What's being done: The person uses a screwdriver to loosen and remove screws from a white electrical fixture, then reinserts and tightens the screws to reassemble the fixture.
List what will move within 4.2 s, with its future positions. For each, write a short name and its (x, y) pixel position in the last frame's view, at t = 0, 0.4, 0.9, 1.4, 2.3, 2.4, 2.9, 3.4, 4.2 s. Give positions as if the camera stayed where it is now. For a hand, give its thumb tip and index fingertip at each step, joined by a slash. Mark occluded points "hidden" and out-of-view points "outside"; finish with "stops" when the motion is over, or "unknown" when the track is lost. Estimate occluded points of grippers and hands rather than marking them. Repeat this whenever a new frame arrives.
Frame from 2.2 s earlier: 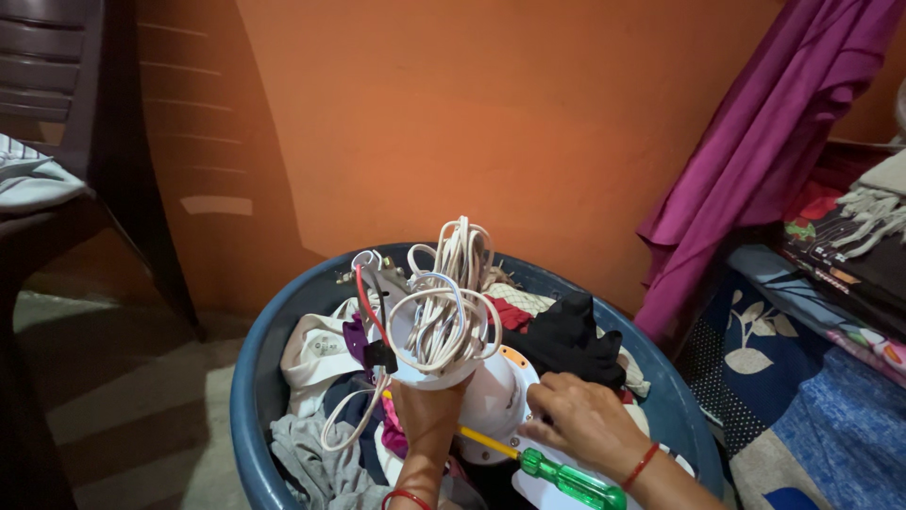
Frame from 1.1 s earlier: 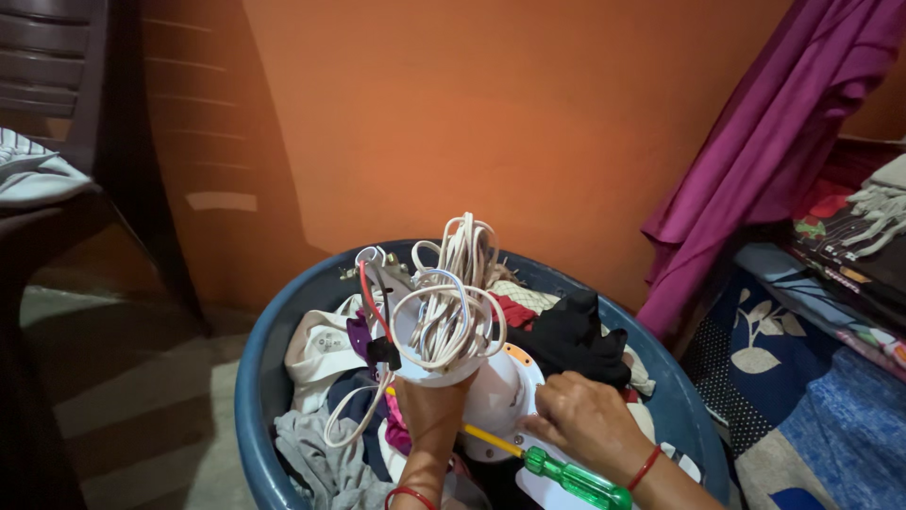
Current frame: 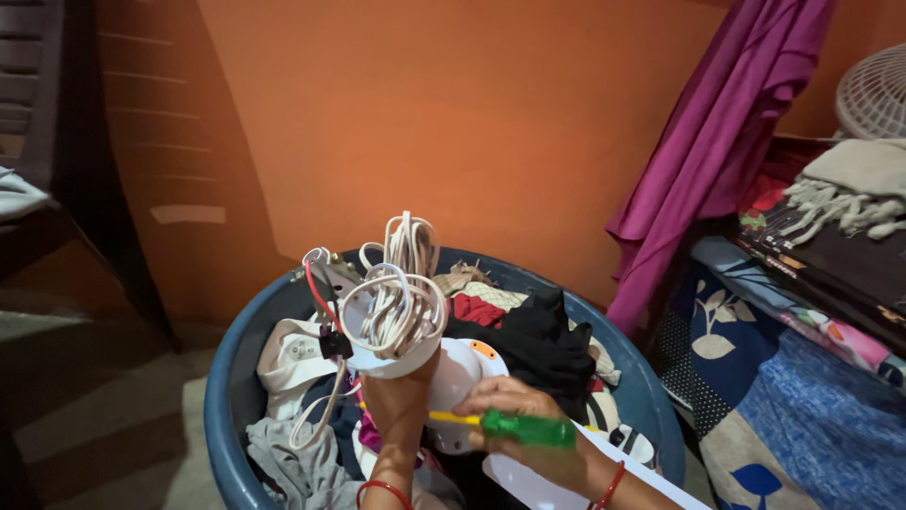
green-handled screwdriver with yellow shaft: (488, 422) (572, 311) (575, 266) (545, 269) (481, 267) (481, 265) (473, 270) stops
right hand: (472, 441)/(462, 413) (579, 301)/(560, 313) (577, 249)/(563, 259) (543, 253)/(532, 262) (481, 320)/(480, 305) (485, 328)/(483, 317) (469, 345)/(480, 334) (472, 349)/(493, 337) (467, 357)/(494, 343)

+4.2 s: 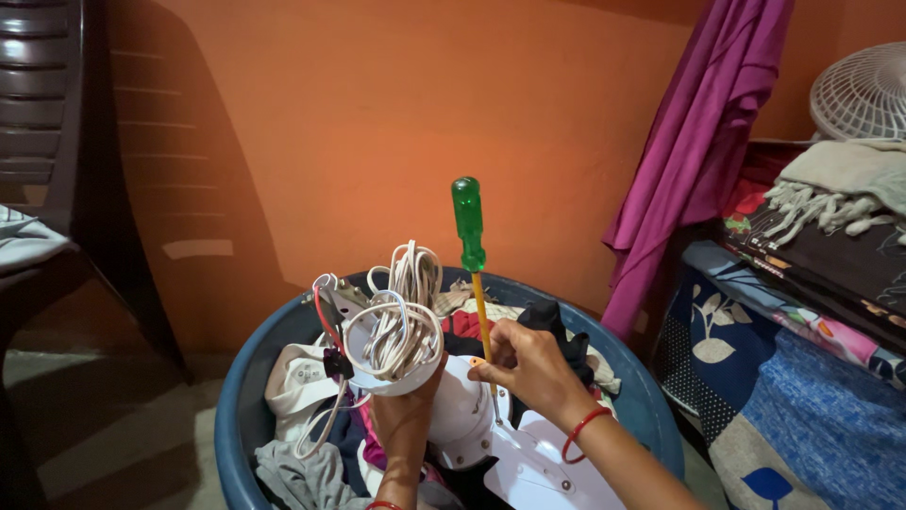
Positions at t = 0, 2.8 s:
green-handled screwdriver with yellow shaft: (478, 292) (447, 334)
right hand: (472, 373)/(497, 359) (453, 352)/(460, 350)

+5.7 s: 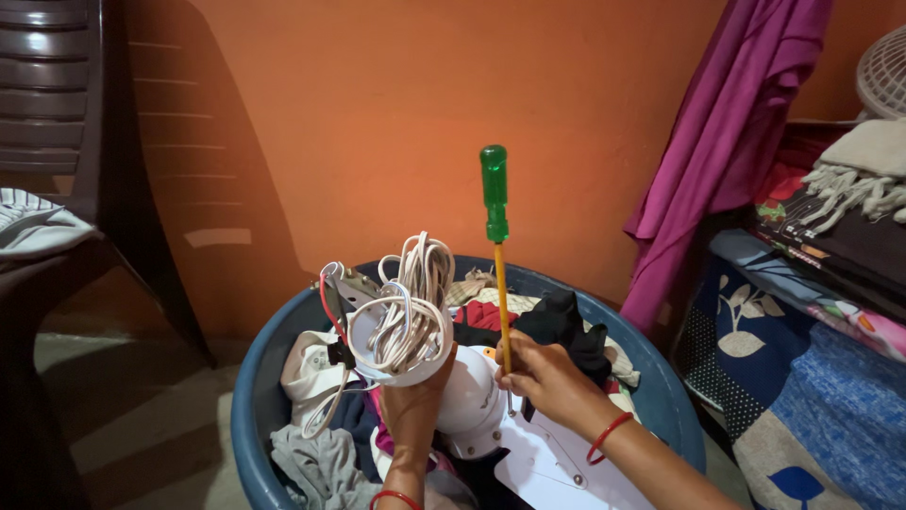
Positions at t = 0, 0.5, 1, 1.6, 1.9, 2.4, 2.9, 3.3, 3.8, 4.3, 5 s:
green-handled screwdriver with yellow shaft: (500, 266) (501, 269) (500, 266) (491, 274) (493, 269) (481, 276) (482, 278) (469, 283) (483, 275) (489, 280) (492, 274)
right hand: (505, 379)/(506, 361) (504, 380)/(504, 363) (505, 374)/(502, 358) (502, 377)/(504, 361) (502, 374)/(500, 354) (502, 376)/(502, 354) (499, 379)/(490, 352) (503, 380)/(485, 352) (497, 255)/(495, 212) (486, 256)/(478, 230) (478, 240)/(489, 209)

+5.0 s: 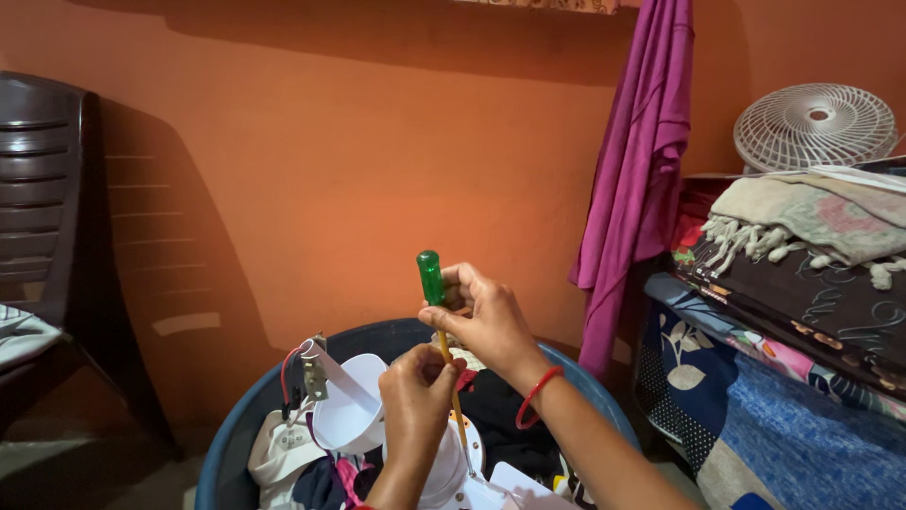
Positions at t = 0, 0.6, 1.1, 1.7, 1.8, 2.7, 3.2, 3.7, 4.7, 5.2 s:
green-handled screwdriver with yellow shaft: (443, 340) (441, 346) (441, 346) (442, 354) (440, 355) (443, 353) (474, 357) (492, 357) (534, 350) (503, 370)
white ceiling fan fixture with cord: (442, 453) (442, 453) (442, 453) (442, 453) (442, 453) (442, 453) (442, 453) (407, 444) (410, 445) (414, 447)
left hand: (458, 365)/(451, 365) (456, 358)/(449, 360) (455, 363)/(451, 354) (447, 376)/(458, 373) (449, 377)/(458, 377) (458, 382)/(458, 384) (490, 389)/(484, 395) (451, 486)/(445, 472) (460, 475)/(453, 470) (449, 502)/(442, 483)
right hand: (427, 312)/(436, 284) (419, 315)/(433, 287) (424, 321)/(433, 297) (420, 330)/(419, 304) (423, 331)/(416, 305) (429, 352)/(429, 323) (463, 344)/(472, 312) (492, 333)/(496, 312) (538, 330)/(547, 304) (504, 350)/(505, 327)

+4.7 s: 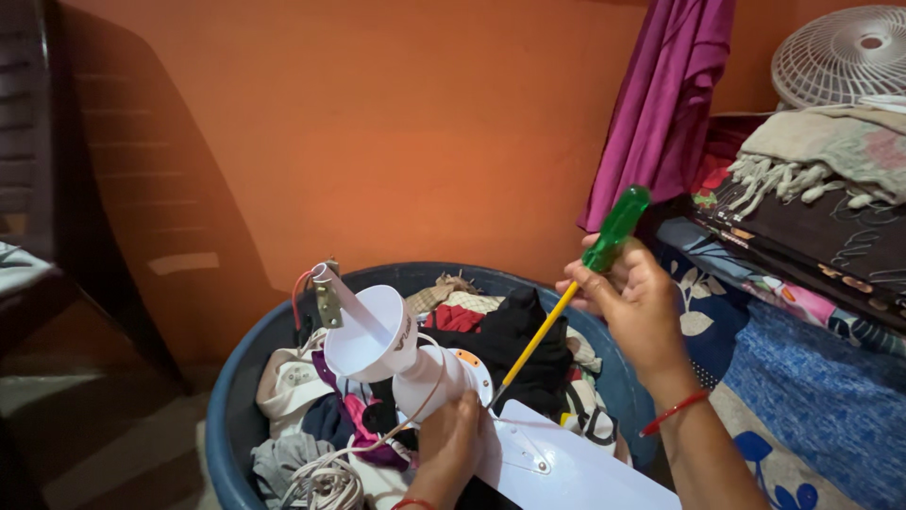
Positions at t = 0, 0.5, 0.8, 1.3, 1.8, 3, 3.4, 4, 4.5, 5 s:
green-handled screwdriver with yellow shaft: (572, 290) (539, 310) (540, 309) (521, 316) (541, 302) (488, 323) (489, 320) (486, 322) stops
left hand: (481, 411)/(473, 406) (470, 435)/(462, 418) (474, 428)/(466, 427) (469, 430)/(458, 426) (471, 423)/(462, 425) (474, 434)/(469, 425) stops
right hand: (578, 270)/(587, 244) (541, 290)/(541, 267) (542, 294)/(546, 263) (518, 302)/(518, 281) (540, 286)/(543, 256) (484, 311)/(483, 281) (486, 306)/(490, 283) (481, 307)/(486, 288) (477, 309)/(481, 286) (475, 314)/(477, 280)

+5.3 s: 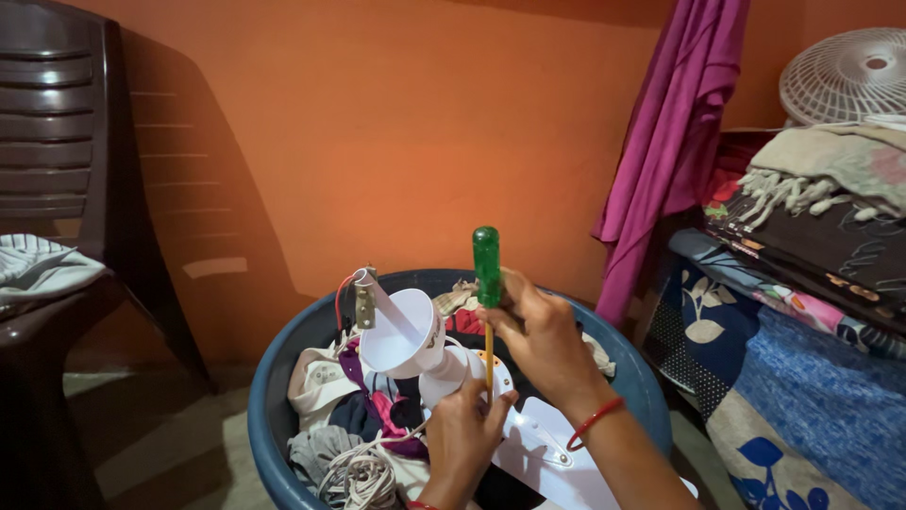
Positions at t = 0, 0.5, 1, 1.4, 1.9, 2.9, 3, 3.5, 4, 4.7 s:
green-handled screwdriver with yellow shaft: (488, 326) (466, 320) (469, 328) (464, 330) (461, 328) (454, 327) (456, 327) (476, 315) (462, 314) (467, 312)
left hand: (510, 395)/(489, 395) (492, 384)/(483, 390) (497, 384)/(486, 385) (493, 386)/(484, 384) (495, 385)/(484, 386) (494, 381)/(488, 382) (492, 381)/(487, 383) (494, 336)/(481, 335) (478, 333)/(472, 331) (485, 355)/(482, 354)
right hand: (481, 314)/(489, 271) (468, 276)/(463, 211) (441, 287)/(454, 242) (438, 286)/(433, 260) (438, 283)/(419, 251) (418, 295)/(403, 262) (418, 289)/(398, 262) (450, 265)/(457, 234) (442, 275)/(449, 246) (457, 285)/(455, 267)

